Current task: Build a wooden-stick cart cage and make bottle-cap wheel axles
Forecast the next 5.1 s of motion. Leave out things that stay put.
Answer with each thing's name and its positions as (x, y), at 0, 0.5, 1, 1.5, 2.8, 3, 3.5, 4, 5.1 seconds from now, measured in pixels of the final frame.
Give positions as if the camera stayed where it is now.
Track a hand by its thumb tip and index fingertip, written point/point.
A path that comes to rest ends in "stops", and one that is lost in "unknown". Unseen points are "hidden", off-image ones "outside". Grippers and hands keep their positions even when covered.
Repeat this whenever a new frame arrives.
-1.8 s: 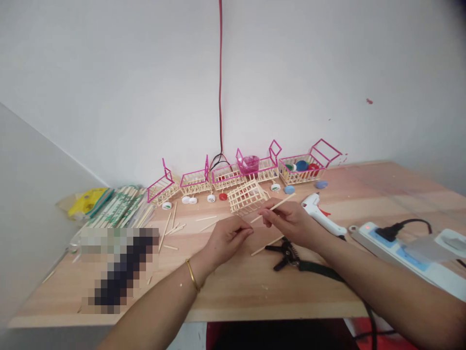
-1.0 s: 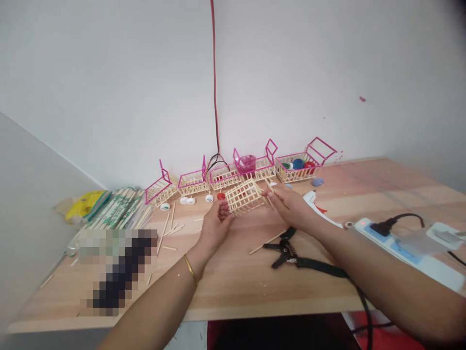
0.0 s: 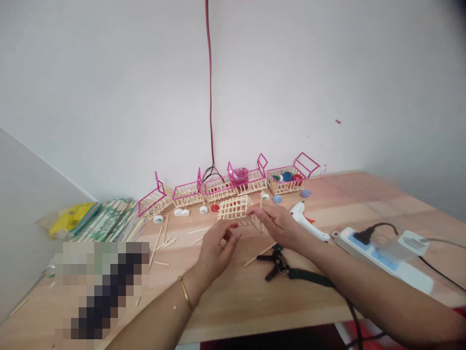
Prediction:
wooden axle stick: (246, 221) (243, 216) (251, 222) (252, 224) (246, 220) (255, 225) (258, 220) (260, 217) (262, 242)
yellow bottle cap: hidden hidden hidden hidden (238, 245) (237, 245) (237, 244) (236, 231) (241, 234)
left hand: (237, 234)/(238, 226) (240, 231)/(243, 240) (245, 235)/(252, 236) (245, 236)/(248, 243) (239, 234)/(243, 235) (244, 240)/(246, 239) (247, 253)/(245, 233) (237, 236)/(241, 226) (246, 243)/(242, 229)
right hand: (255, 211)/(246, 216) (270, 176)/(268, 178) (276, 179)/(274, 175) (275, 177)/(274, 176) (247, 234)/(241, 227) (248, 234)/(243, 238) (253, 226)/(263, 235) (254, 227)/(253, 232) (250, 237)/(243, 234)

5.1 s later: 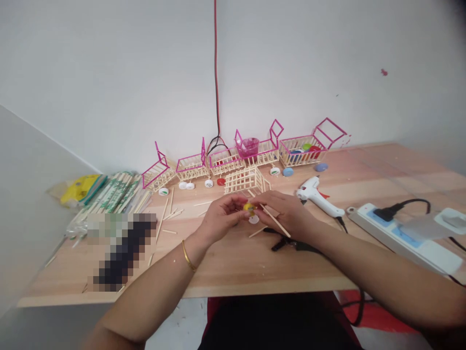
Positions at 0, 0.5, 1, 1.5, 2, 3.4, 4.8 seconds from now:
wooden axle stick: (271, 216) (269, 222) (268, 218) (268, 220) (268, 218) (269, 225) (286, 190)
left hand: (253, 216)/(249, 203) (256, 220)/(249, 207) (256, 218)/(250, 205) (258, 219)/(250, 207) (258, 218)/(251, 207) (260, 219)/(259, 209) (253, 215)/(250, 198)
right hand: (258, 210)/(250, 208) (257, 215)/(248, 211) (256, 214)/(247, 208) (258, 213)/(252, 212) (258, 212)/(250, 211) (258, 216)/(253, 216) (268, 195)/(268, 211)

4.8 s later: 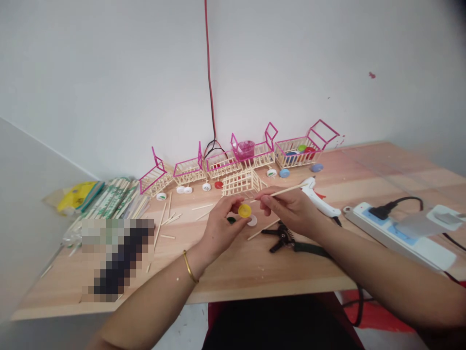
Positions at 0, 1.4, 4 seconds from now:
wooden axle stick: (281, 192) (231, 203) (222, 195)
white hot glue gun: (314, 195) hidden (286, 199)
left hand: (250, 218)/(247, 201) (232, 202)/(233, 204) (217, 191)/(217, 195)
right hand: (264, 198)/(265, 213) (273, 190)/(272, 195) (274, 212)/(281, 215)

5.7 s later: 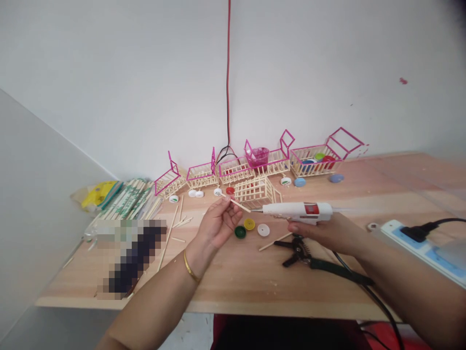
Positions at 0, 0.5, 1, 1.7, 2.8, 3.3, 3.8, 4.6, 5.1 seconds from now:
wooden axle stick: (234, 201) (239, 206) (242, 209) (243, 209) stops
white hot glue gun: (296, 211) (311, 202) (314, 202) (313, 202) (311, 203) (295, 221) (283, 229) (278, 239) (286, 229)
left hand: (230, 198)/(232, 198) (240, 205)/(240, 208) (249, 216)/(252, 216) (251, 219)/(251, 218) (248, 215)/(249, 215) (247, 212)/(248, 215) (247, 211)/(248, 216) (247, 211)/(247, 216) (249, 214)/(249, 219)
right hand: (285, 225)/(284, 225) (291, 215)/(298, 219) (293, 214)/(298, 215) (292, 214)/(303, 220) (292, 215)/(303, 221) (288, 236)/(304, 234) (279, 241)/(286, 236) (286, 241)/(281, 240) (283, 235)/(288, 233)

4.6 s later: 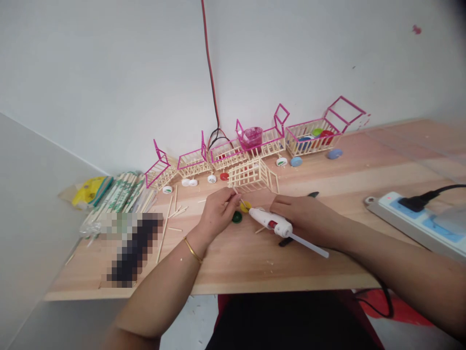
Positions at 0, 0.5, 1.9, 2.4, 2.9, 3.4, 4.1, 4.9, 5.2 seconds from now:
white hot glue gun: (271, 222) (279, 211) (304, 179) (303, 183) (308, 187) stops
left hand: (240, 196)/(240, 201) (242, 199)/(242, 204) (243, 199)/(244, 201) (243, 199)/(243, 202) (244, 201)/(246, 200) (243, 200)/(242, 204) (247, 211)/(241, 208) stops
right hand: (281, 222)/(276, 222) (277, 217)/(283, 214) (303, 189)/(309, 183) (302, 188)/(312, 178) (255, 195)/(255, 194) (242, 196)/(247, 198) stops

